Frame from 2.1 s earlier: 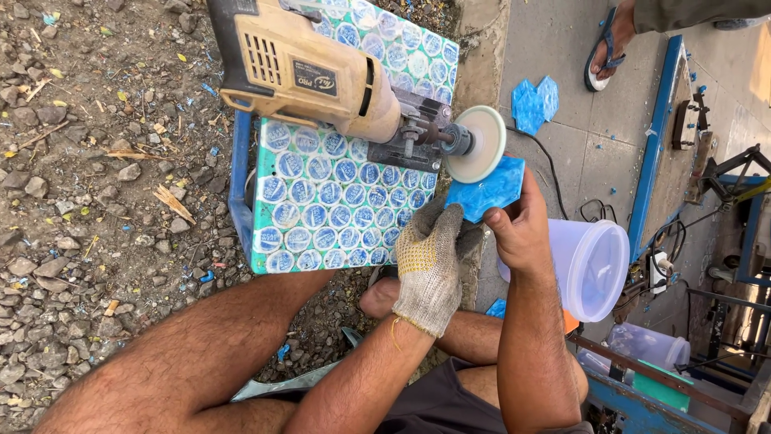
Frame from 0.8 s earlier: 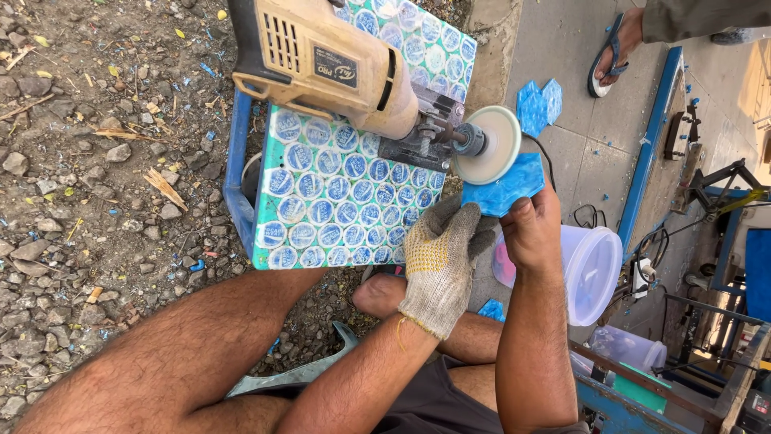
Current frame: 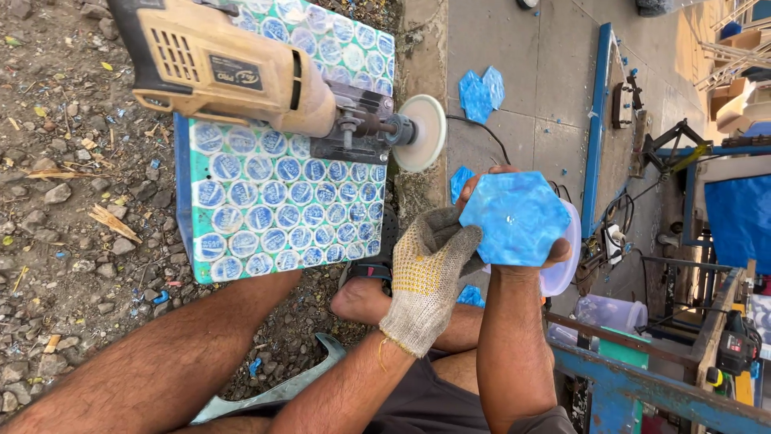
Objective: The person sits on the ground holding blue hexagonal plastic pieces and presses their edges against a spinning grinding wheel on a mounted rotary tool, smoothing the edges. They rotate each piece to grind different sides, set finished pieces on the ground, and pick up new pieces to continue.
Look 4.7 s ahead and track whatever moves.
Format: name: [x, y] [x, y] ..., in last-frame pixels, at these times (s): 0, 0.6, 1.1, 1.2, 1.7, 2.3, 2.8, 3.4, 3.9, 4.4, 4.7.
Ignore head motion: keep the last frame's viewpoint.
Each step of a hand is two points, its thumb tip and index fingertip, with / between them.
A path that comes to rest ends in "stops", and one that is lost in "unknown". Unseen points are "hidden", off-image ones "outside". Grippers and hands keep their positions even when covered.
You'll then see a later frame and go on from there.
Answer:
blue hexagonal plastic tile: [514, 218] [535, 239] [490, 237] [477, 231] [447, 209] [444, 198] [440, 191] [440, 191] [439, 187] [446, 196] [471, 212]
left hand: [475, 232]/[468, 212] [469, 234]/[457, 214] [473, 235]/[463, 210] [468, 231]/[455, 207] [452, 220]/[433, 195] [445, 207]/[432, 184] [444, 202]/[430, 183] [437, 208]/[422, 186] [441, 212]/[422, 188] [448, 221]/[433, 196] [449, 224]/[433, 199]
right hand: [555, 238]/[499, 159] [599, 266]/[511, 204] [506, 233]/[477, 198] [487, 224]/[464, 202] [455, 203]/[432, 198] [452, 193]/[431, 183] [450, 187]/[427, 176] [449, 187]/[424, 179] [450, 183]/[425, 175] [455, 191]/[433, 183] [485, 208]/[470, 178]

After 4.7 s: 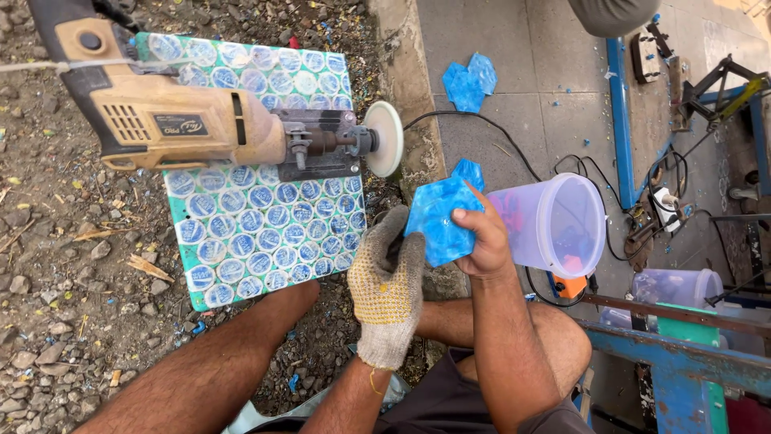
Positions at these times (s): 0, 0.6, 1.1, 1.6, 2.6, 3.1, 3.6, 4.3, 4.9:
blue hexagonal plastic tile: [443, 221] [442, 230] [444, 230] [458, 234] [438, 209] [422, 206] [423, 199] [425, 197] [427, 193]
left hand: [417, 238]/[401, 214] [421, 235]/[403, 200] [433, 230]/[408, 204] [424, 222]/[415, 214] [426, 229]/[413, 223] [422, 231]/[408, 225] [421, 231]/[400, 221] [427, 230]/[408, 222] [430, 233]/[409, 220]
right hand: [460, 213]/[442, 185] [455, 244]/[450, 210] [456, 243]/[456, 219] [478, 252]/[482, 208] [457, 234]/[440, 170] [435, 217]/[431, 162] [439, 201]/[428, 161] [449, 190]/[427, 161] [455, 169]/[429, 157]

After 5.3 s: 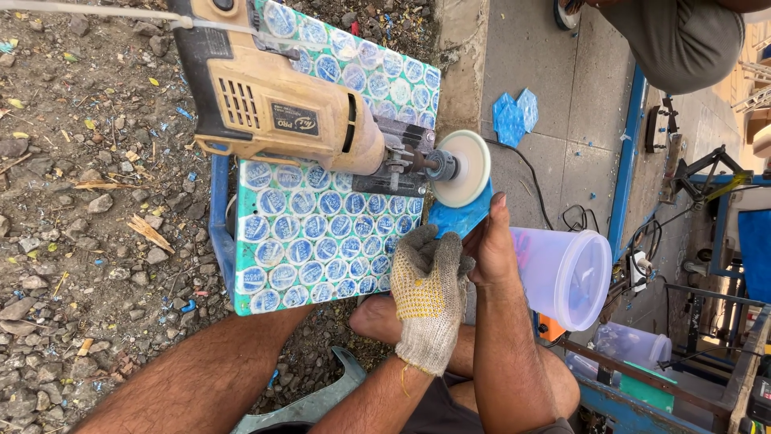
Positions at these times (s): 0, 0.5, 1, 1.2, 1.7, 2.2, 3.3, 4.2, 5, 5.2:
blue hexagonal plastic tile: [461, 213] [465, 214] [468, 214] [482, 207] [534, 290] [580, 318] [545, 351] [485, 348] [523, 368] [529, 356]
left hand: [454, 244]/[434, 232] [457, 247]/[434, 231] [459, 249]/[438, 233] [455, 246]/[439, 233] [506, 284]/[485, 249] [547, 322]/[536, 301] [527, 324]/[514, 310] [442, 321]/[433, 307] [441, 319]/[433, 305] [434, 310]/[425, 296]
right hand: [504, 196]/[456, 192] [510, 192]/[458, 185] [515, 187]/[462, 179] [535, 189]/[467, 179] [604, 268]/[516, 242] [638, 336]/[579, 309] [580, 360]/[570, 353] [532, 357]/[535, 324] [531, 356]/[532, 324] [541, 343]/[540, 314]

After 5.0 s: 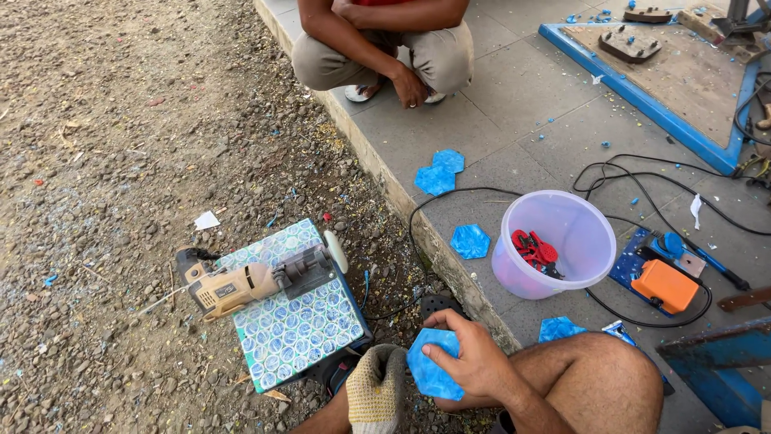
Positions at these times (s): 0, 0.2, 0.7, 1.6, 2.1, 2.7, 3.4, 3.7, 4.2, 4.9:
blue hexagonal plastic tile: [437, 363] [438, 351] [445, 314] [417, 345] [419, 371] [421, 390] [443, 299] [446, 298] [430, 316] [449, 313]
left hand: [400, 360]/[399, 353] [390, 356]/[387, 350] [389, 358]/[388, 349] [394, 359]/[380, 327] [398, 368]/[389, 339] [381, 346]/[384, 345] [385, 329]/[382, 315] [412, 313]/[405, 292] [420, 315]/[401, 297] [358, 333]/[362, 329]
right hand: [426, 350]/[428, 325] [431, 336]/[434, 314] [446, 296]/[456, 273] [423, 332]/[432, 311] [416, 357]/[418, 336] [412, 369]/[404, 357] [457, 293]/[463, 278] [455, 302]/[465, 287] [428, 328]/[440, 320] [468, 302]/[457, 297]

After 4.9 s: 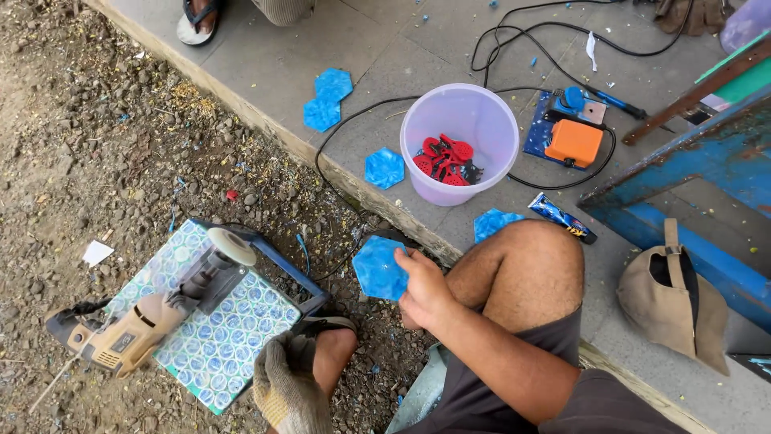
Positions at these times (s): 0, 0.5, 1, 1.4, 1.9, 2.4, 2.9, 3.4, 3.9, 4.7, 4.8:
blue hexagonal plastic tile: [383, 268] [339, 296] [348, 322] [350, 322] [326, 281] [307, 266] [307, 264] [305, 259] [300, 245] [303, 257] [305, 261]
left hand: [289, 332]/[293, 324] [322, 309]/[314, 298] [351, 361]/[346, 346] [365, 371]/[364, 350] [321, 313]/[279, 301] [307, 298]/[297, 291] [303, 294]/[301, 290] [301, 288]/[299, 287] [290, 276]/[288, 273] [298, 286]/[296, 283] [300, 292]/[297, 289]
right hand: [399, 249]/[388, 247] [361, 286]/[364, 281] [372, 319]/[354, 271] [383, 364]/[347, 266] [334, 278]/[327, 261] [303, 251]/[300, 239] [301, 253]/[296, 247] [300, 248]/[295, 241] [300, 230]/[294, 224] [302, 240]/[295, 237] [304, 245]/[297, 241]

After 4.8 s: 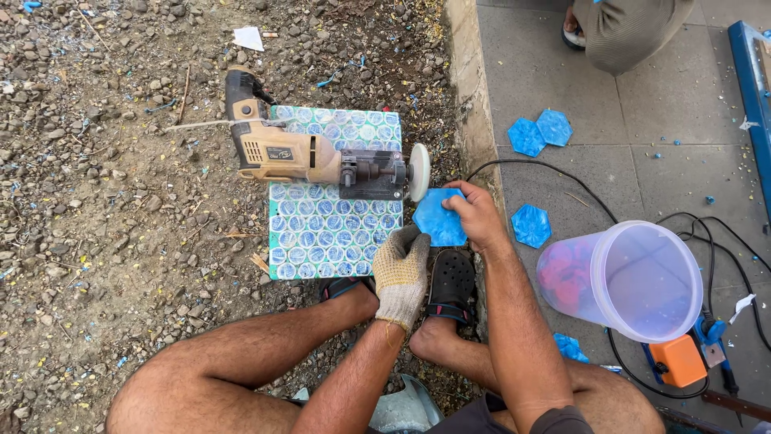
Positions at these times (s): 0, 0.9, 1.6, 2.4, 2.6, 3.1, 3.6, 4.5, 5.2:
blue hexagonal plastic tile: [441, 217] [516, 293] [482, 256] [437, 212] [434, 210] [437, 199] [440, 185] [440, 210] [440, 195]
left hand: [426, 239]/[417, 231] [488, 332]/[480, 296] [487, 294]/[468, 262] [437, 227]/[421, 216] [431, 224]/[422, 218] [434, 211]/[424, 205] [436, 210]/[424, 204] [430, 233]/[418, 219] [424, 217]/[416, 208]
right hand: [447, 203]/[441, 193] [531, 269]/[504, 251] [495, 244]/[481, 232] [441, 201]/[436, 200] [438, 200]/[436, 200] [441, 189]/[438, 191] [445, 177]/[442, 177] [440, 197]/[452, 198] [439, 180]/[461, 183]

